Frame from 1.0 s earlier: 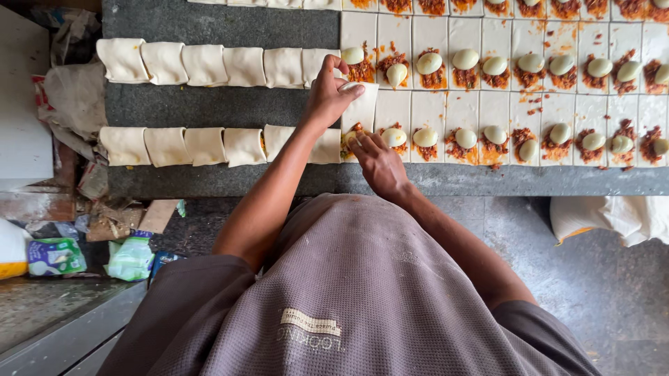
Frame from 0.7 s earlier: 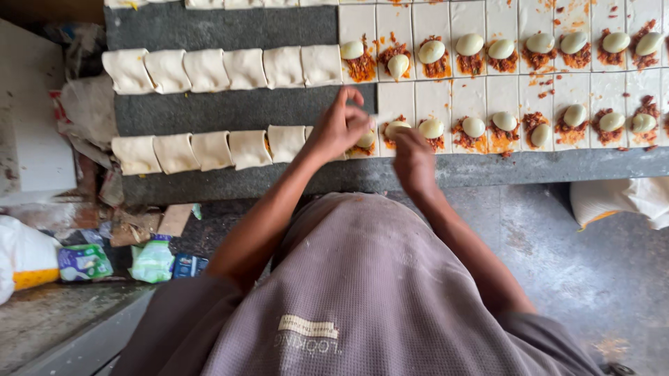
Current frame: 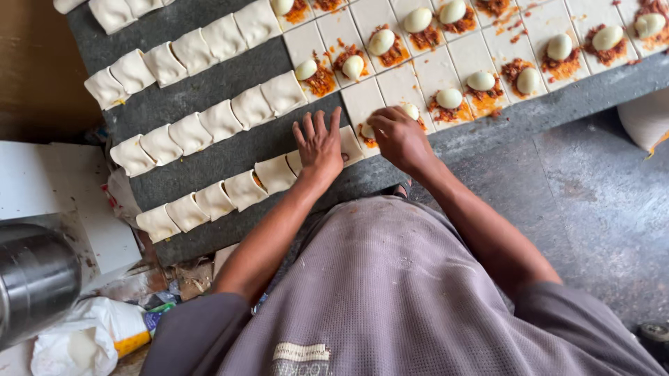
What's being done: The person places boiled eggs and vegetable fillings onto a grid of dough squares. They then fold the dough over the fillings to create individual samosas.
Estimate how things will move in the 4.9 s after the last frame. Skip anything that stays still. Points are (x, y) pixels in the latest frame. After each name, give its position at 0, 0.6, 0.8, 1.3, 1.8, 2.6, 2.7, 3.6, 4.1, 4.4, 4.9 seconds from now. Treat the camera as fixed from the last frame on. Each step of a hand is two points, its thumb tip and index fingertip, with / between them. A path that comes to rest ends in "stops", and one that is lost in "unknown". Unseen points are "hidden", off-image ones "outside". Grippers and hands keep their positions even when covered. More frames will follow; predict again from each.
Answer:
dough square with filling: (347, 147) (380, 193) stops
dough square with filling: (365, 110) (382, 104) (376, 112) (374, 118) (371, 127) (411, 182) stops
dough square with filling: (402, 96) (402, 96) (402, 96) (402, 96) (402, 96) (420, 87) (416, 97) (406, 138) (437, 168) stops
dough square with filling: (441, 84) (441, 84) (441, 84) (441, 84) (441, 84) (441, 84) (441, 84) (441, 84) (463, 120) (459, 129) (477, 122)
boiled egg half: (408, 112) (408, 112) (408, 112) (408, 112) (393, 115) (428, 108) (430, 119) hidden hidden hidden hidden
left hand: (342, 153)/(335, 109) (351, 94)/(346, 97) (354, 90)/(341, 91) (363, 132)/(348, 102) (368, 138)/(353, 90) (388, 81)/(376, 84) (388, 76)/(373, 69) (409, 138)/(410, 98) (437, 104)/(423, 110) (419, 107)/(406, 108) (458, 102)/(430, 76)
right hand: (375, 130)/(369, 122) (379, 145)/(366, 132) (378, 150)/(365, 136) (398, 145)/(387, 134) (397, 131)/(394, 122) (417, 131)/(405, 112) (419, 136)/(414, 113) (450, 140)/(458, 101) (485, 155)/(465, 150) (490, 170)/(462, 159) (486, 156)/(464, 154)

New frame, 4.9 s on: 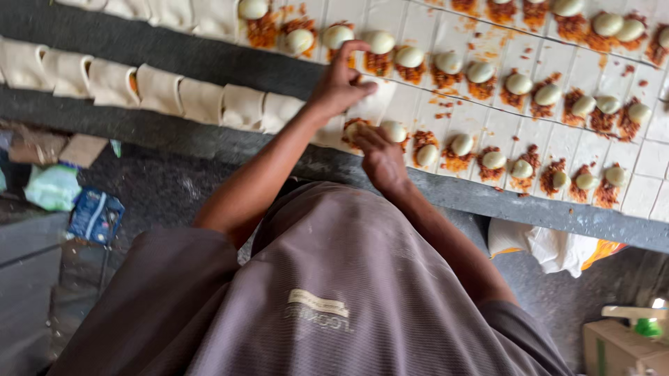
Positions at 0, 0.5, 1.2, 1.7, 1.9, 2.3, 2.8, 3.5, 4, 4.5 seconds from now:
dough square with filling: (368, 108) (338, 141) stops
dough square with filling: (399, 115) (399, 115) (399, 115) (366, 120) (363, 122) (367, 142) (351, 143) (335, 146) stops
dough square with filling: (432, 131) (432, 131) (432, 131) (432, 131) (432, 131) (432, 131) (432, 131) (404, 122) (372, 139) (379, 170)
boiled egg half: (393, 132) (393, 132) (358, 141) (355, 141) (354, 146) hidden hidden hidden hidden hidden
boiled egg half: (426, 156) (426, 156) (426, 156) (426, 156) (426, 156) (426, 156) (399, 164) (391, 147) hidden hidden
left hand: (371, 91)/(363, 54) (343, 139)/(350, 89) (329, 146)/(331, 95) (354, 95)/(346, 92) (366, 92)/(353, 79) (365, 159)/(373, 126) (348, 152)/(371, 113) (385, 88)/(376, 87) (365, 162)/(373, 130) (375, 173)/(387, 123)
right hand: (367, 151)/(351, 138) (402, 153)/(399, 148) (367, 149)/(359, 133) (368, 156)/(358, 137) (373, 158)/(360, 139) (419, 153)/(420, 146) (393, 165)/(392, 151) (375, 152)/(378, 141) (423, 149)/(430, 142) (403, 179)/(409, 158)

